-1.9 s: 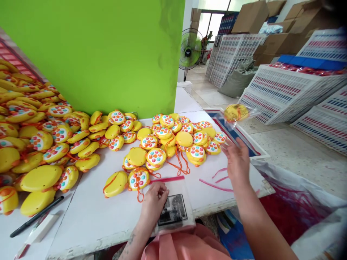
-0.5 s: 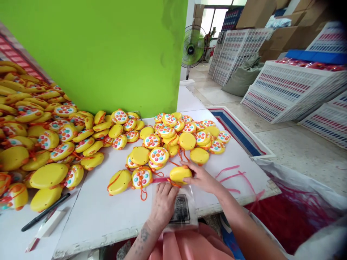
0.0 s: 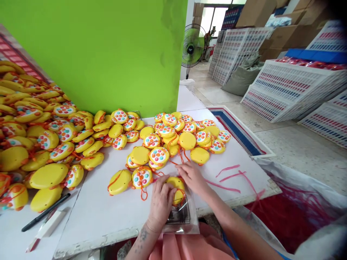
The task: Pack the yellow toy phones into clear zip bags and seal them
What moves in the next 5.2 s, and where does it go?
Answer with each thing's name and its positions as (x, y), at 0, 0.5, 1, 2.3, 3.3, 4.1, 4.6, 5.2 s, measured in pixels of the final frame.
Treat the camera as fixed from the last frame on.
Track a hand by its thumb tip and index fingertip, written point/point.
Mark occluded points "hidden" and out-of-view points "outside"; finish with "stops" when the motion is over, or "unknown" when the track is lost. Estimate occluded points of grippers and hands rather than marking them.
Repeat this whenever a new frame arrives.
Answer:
yellow toy phone: (176, 190) (178, 198) (176, 209) (181, 204) (180, 195) (182, 193) (184, 197) (231, 125)
clear plastic bag with printed label: (179, 209) (180, 207) (175, 203) (182, 200) (180, 192) (180, 193) (182, 196) (231, 124)
pink seal strip: hidden (167, 179) (170, 177) (200, 170) (223, 166) hidden hidden hidden
left hand: (172, 189)/(174, 189) (173, 187)/(174, 190) (163, 187)/(160, 181) (170, 184)/(173, 182) (169, 178)/(168, 183) (165, 182)/(168, 186) unknown
right hand: (179, 170)/(175, 169) (183, 178)/(175, 168) (187, 178)/(179, 172) (213, 167)/(209, 166) (204, 167)/(201, 168) (194, 172)/(192, 176) (193, 171)/(194, 175) (201, 155)/(203, 148)

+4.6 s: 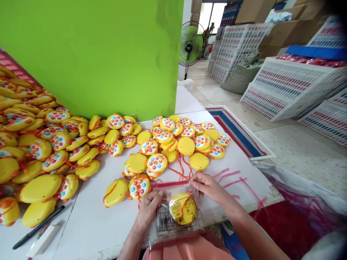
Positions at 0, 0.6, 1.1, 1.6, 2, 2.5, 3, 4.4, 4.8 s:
yellow toy phone: (183, 209) (231, 132) hidden hidden hidden hidden hidden hidden hidden
yellow toy phone: (199, 162) (198, 162) (198, 170) (189, 186) (176, 190) (177, 193) (181, 216) (182, 211) (181, 211)
clear plastic bag with printed label: (181, 208) (231, 130) hidden hidden hidden hidden hidden hidden hidden
clear plastic bag with printed label: hidden (180, 212) (181, 211) (182, 215) (183, 220) (185, 216) (179, 211) (181, 207) (182, 206)
pink seal strip: hidden hidden hidden hidden hidden hidden (173, 187) (193, 179) (220, 164)
right hand: (192, 182)/(193, 185) (200, 163)/(202, 154) (198, 174)/(203, 159) (194, 188)/(189, 173) (172, 183)/(165, 176) (188, 179)/(183, 174) (184, 182)/(177, 171) (202, 167)/(206, 163) (232, 165)/(242, 160)

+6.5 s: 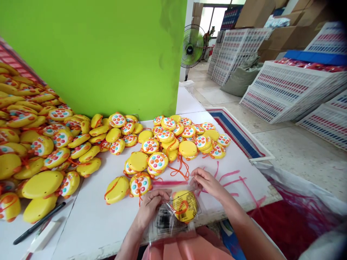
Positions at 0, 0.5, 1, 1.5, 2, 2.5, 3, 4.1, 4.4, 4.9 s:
yellow toy phone: (185, 206) (197, 178) (240, 135) hidden hidden hidden hidden hidden hidden hidden
yellow toy phone: (218, 152) (218, 152) (217, 149) (211, 167) (204, 171) (183, 202) (176, 174) (174, 194) (179, 220) (176, 209)
clear plastic bag with printed label: (183, 205) (196, 175) (239, 135) hidden hidden hidden hidden hidden hidden hidden
clear plastic bag with printed label: hidden (174, 212) (174, 212) (178, 212) (181, 212) (180, 220) (181, 216) (181, 218) (180, 215) (175, 205)
yellow toy phone: hidden hidden hidden (203, 154) (207, 158) (210, 169) stops
right hand: (193, 177)/(191, 179) (210, 163)/(206, 160) (210, 147)/(214, 139) (205, 169)/(213, 149) (210, 168)/(207, 162) (190, 206)/(182, 188) (177, 179)/(179, 167) (182, 177)/(179, 173) (182, 180)/(176, 169) (187, 178)/(184, 167)

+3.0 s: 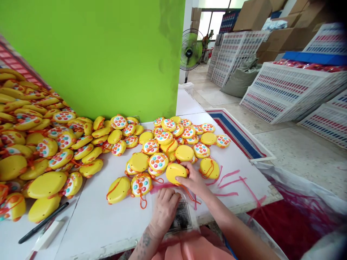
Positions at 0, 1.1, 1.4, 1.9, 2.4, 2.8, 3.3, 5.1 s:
yellow toy phone: (177, 174) (175, 194) (179, 218) (176, 207) (180, 207) (179, 213) (180, 211) (179, 210)
clear plastic bag with printed label: (182, 214) (181, 216) (180, 213) (176, 203) (179, 205) (179, 214) (182, 206) (178, 204)
pink seal strip: hidden hidden (172, 186) (173, 179) (169, 183) (180, 176) (211, 177) (224, 215)
left hand: (177, 198)/(179, 198) (174, 192)/(173, 192) (176, 193)/(176, 197) (165, 189)/(160, 181) (169, 190)/(170, 185) (172, 194)/(175, 186) (167, 189)/(169, 186) (167, 193)/(169, 189)
right hand: (177, 178)/(179, 167) (183, 177)/(179, 173) (182, 180)/(176, 169) (187, 178)/(184, 167) (180, 183)/(174, 174) (172, 189)/(161, 178) (225, 171)/(229, 168) (186, 185)/(182, 185)

